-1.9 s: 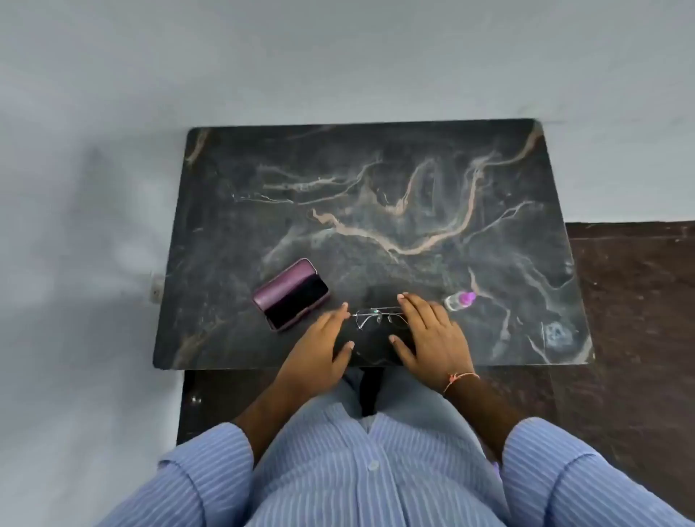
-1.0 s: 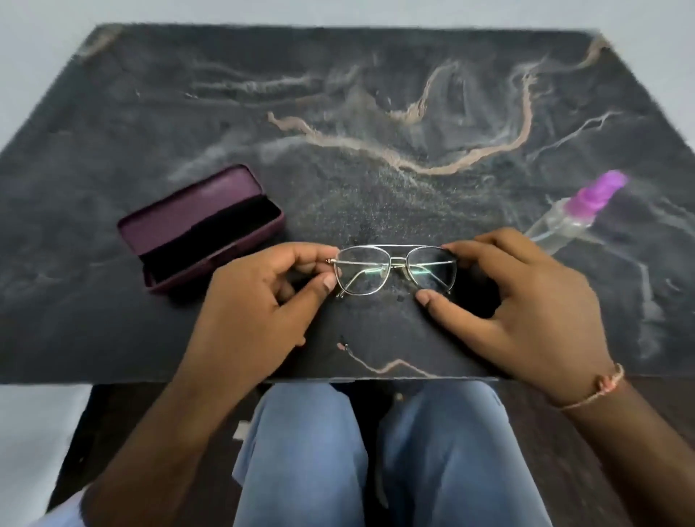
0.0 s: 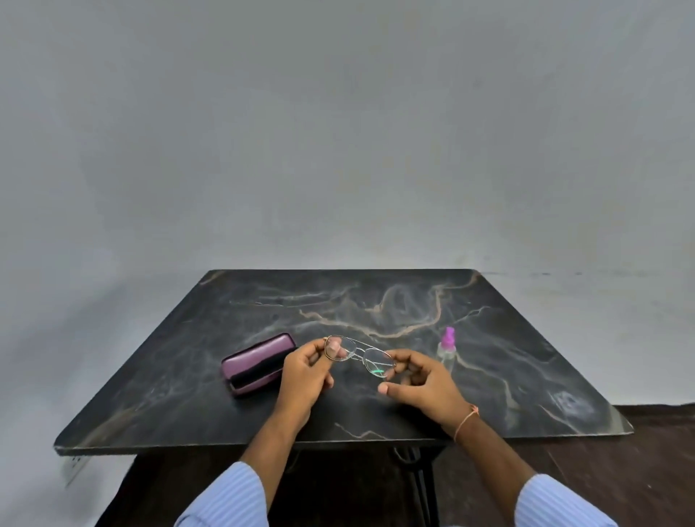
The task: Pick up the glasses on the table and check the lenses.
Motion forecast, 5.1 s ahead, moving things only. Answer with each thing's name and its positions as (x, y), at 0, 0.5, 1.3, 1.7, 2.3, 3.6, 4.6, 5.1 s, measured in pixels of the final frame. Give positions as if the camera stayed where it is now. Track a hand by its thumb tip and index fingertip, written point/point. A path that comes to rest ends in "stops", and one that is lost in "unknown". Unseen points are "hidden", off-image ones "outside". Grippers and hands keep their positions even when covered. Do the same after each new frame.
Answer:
metal-framed glasses: (359, 356) (358, 346) (362, 346) (351, 340) (344, 338) (343, 342) (356, 337) (356, 335)
left hand: (333, 343)/(339, 346) (332, 336)/(338, 337) (333, 340)/(341, 338) (322, 335)/(331, 335) (316, 335)/(324, 334) (333, 342)/(338, 337) (312, 334)/(318, 322) (325, 368)/(305, 342)
right hand: (380, 392)/(385, 360) (366, 374)/(369, 345) (366, 354)/(367, 349) (377, 347)/(376, 340) (370, 355)/(378, 328) (363, 354)/(378, 323) (376, 350)/(391, 324) (374, 353)/(391, 324)

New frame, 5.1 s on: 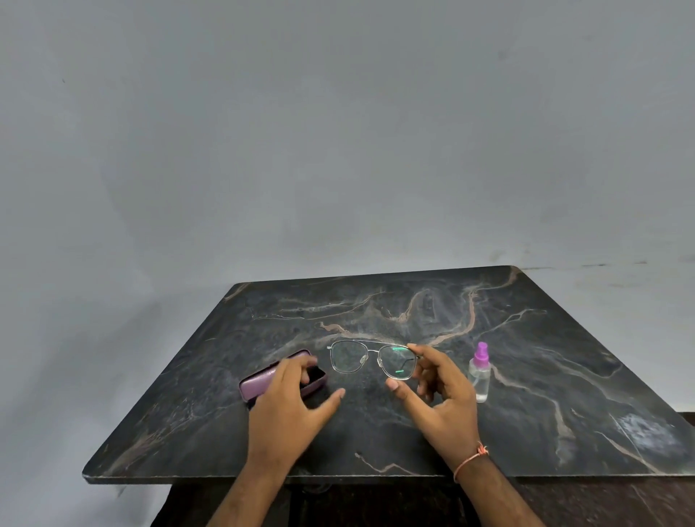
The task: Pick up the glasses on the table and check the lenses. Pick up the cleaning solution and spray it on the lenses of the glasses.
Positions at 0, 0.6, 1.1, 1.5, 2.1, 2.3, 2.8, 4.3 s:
metal-framed glasses: (372, 358) (364, 364) (357, 370) (351, 368) (358, 357) (367, 358) (369, 362) (372, 364)
small spray bottle with purple cap: (479, 373) (479, 373) (479, 373) (479, 373) (478, 372) (473, 373) (416, 384) (423, 369)
left hand: (342, 392)/(320, 364) (371, 364)/(365, 339) (361, 364)/(361, 345) (358, 359)/(353, 344) (362, 353)/(362, 339) (371, 356)/(369, 343) (374, 354)/(372, 340) (379, 356)/(376, 340)
right hand: (392, 378)/(411, 343) (389, 376)/(404, 342) (380, 384)/(396, 346) (404, 380)/(417, 352) (466, 373)/(485, 337) (464, 372)/(479, 334) (416, 391)/(403, 349) (418, 375)/(424, 333)

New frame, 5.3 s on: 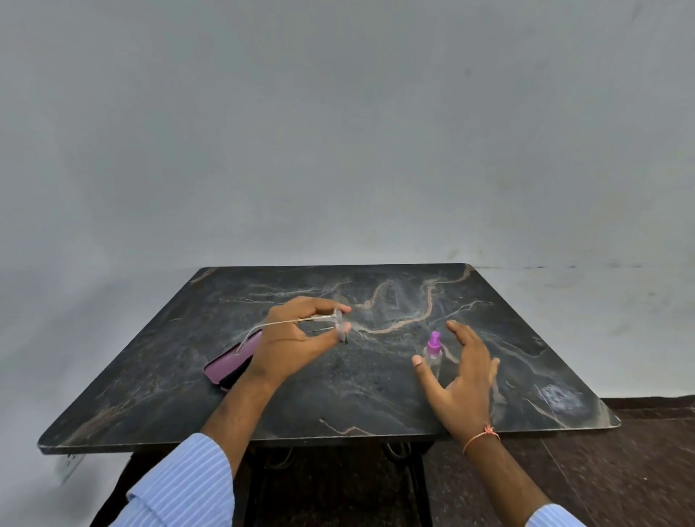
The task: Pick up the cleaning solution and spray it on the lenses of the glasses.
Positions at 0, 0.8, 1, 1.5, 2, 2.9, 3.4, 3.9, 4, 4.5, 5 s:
metal-framed glasses: (337, 325) (353, 362) (350, 360) (363, 336) (343, 354) (322, 330) (337, 338) (339, 336) (340, 337) (336, 337) (333, 336)
small spray bottle with purple cap: (433, 356) (433, 356) (433, 356) (433, 356) (433, 356) (429, 357) (378, 361) (371, 348) (367, 347) (338, 349) (428, 356)
left hand: (347, 326)/(345, 308) (351, 349)/(355, 334) (349, 354)/(355, 332) (341, 366)/(335, 348) (348, 352)/(352, 339) (326, 328)/(327, 315) (342, 329)/(344, 319) (342, 332)/(345, 322) (343, 332)/(345, 321) (348, 346)/(349, 331) (338, 332)/(340, 320)
right hand: (418, 358)/(446, 326) (352, 388)/(358, 345) (354, 383)/(359, 345) (364, 361)/(375, 329) (356, 378)/(359, 340) (413, 363)/(436, 325) (374, 372)/(370, 329) (369, 357)/(362, 324) (366, 355)/(356, 320) (334, 356)/(326, 322) (419, 356)/(432, 331)

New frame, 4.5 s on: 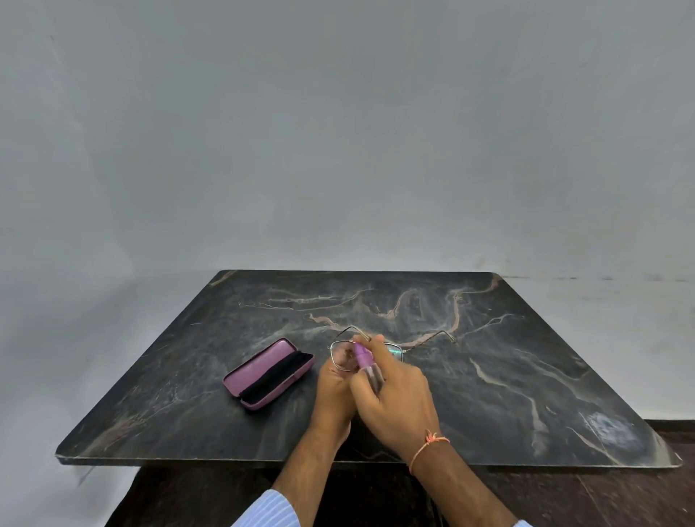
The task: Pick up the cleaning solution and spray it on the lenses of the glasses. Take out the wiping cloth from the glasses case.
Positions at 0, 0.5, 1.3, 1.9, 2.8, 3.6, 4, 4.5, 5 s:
metal-framed glasses: (363, 351) (363, 352) (370, 356) (382, 367) (378, 350) (381, 370) (379, 375) (361, 380) (361, 380)
small spray bottle with purple cap: (369, 368) (463, 377) (473, 373) (479, 371) stops
black wiping cloth: (276, 378) (276, 378) (276, 378) (276, 378) (276, 378) (276, 378) (276, 378) (276, 378) (256, 388)
left hand: (376, 362)/(375, 345) (365, 347)/(368, 334) (371, 348)/(373, 335) (391, 358)/(384, 336) (377, 359)/(386, 349) (339, 379)/(342, 375) (337, 380)/(342, 382) (256, 376)/(253, 357) (272, 405)/(259, 365)
right hand: (363, 375)/(354, 337) (453, 376)/(466, 349) (471, 350)/(464, 351) (422, 362)/(411, 378) (416, 352)/(399, 349) (418, 375)/(412, 379) (418, 378)/(415, 388) (369, 362)/(373, 348) (278, 364)/(297, 368)

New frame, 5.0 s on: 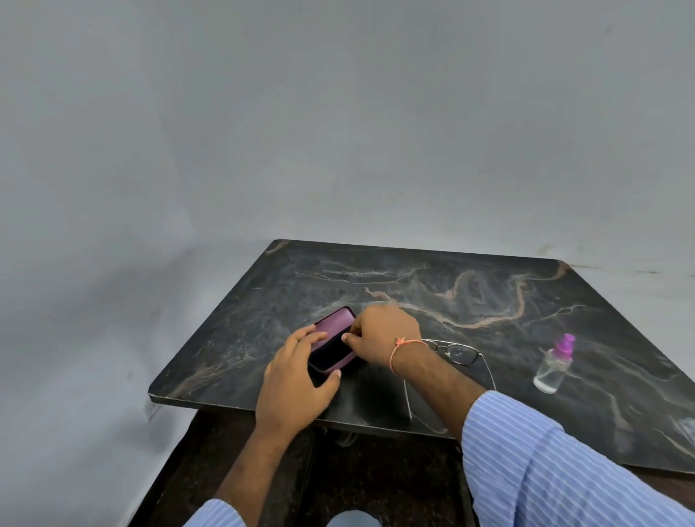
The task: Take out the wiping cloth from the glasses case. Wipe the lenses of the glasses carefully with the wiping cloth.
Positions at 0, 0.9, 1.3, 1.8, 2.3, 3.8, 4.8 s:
metal-framed glasses: (446, 352) (446, 352) (446, 352) (446, 352) (446, 352) (446, 352) (470, 364)
black wiping cloth: (330, 353) (372, 329) (435, 363) (455, 370) (462, 386) (517, 386) (515, 440)
left hand: (339, 371)/(327, 332) (340, 366)/(314, 328) (428, 338)/(431, 355) (431, 361)/(446, 340) (430, 357)/(437, 336) (392, 359)/(411, 340) (426, 319)/(425, 318)
right hand: (345, 333)/(362, 338) (384, 315)/(388, 319) (429, 361)/(420, 345) (457, 365)/(460, 306) (475, 370)/(465, 326) (512, 372)/(505, 365) (502, 421)/(499, 422)

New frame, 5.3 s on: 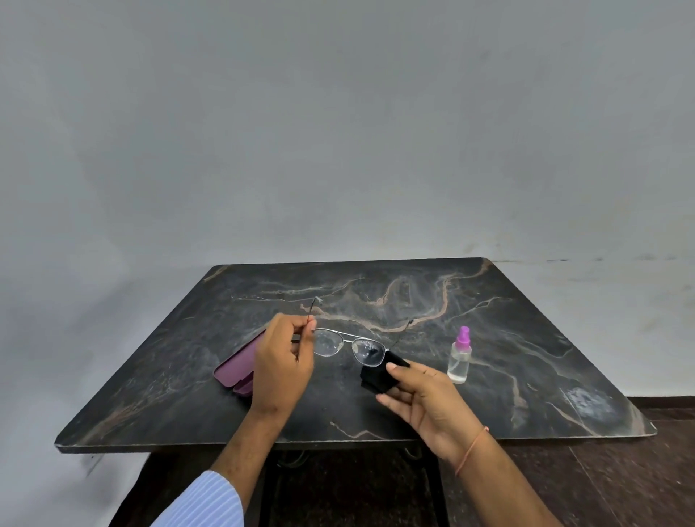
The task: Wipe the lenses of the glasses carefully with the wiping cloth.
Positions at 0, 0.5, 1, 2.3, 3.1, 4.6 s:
black wiping cloth: (382, 373) (377, 355) (370, 352) (370, 357) (382, 358) (381, 354)
left hand: (311, 324)/(311, 324) (349, 371)/(338, 330) (346, 376)/(340, 338) (348, 379)/(340, 338) (346, 370)/(335, 329) (347, 373)/(339, 334)
right hand: (383, 370)/(376, 367) (385, 355)/(376, 354) (379, 347)/(366, 349) (384, 351)/(366, 350) (380, 348)/(375, 347) (386, 344)/(374, 344)

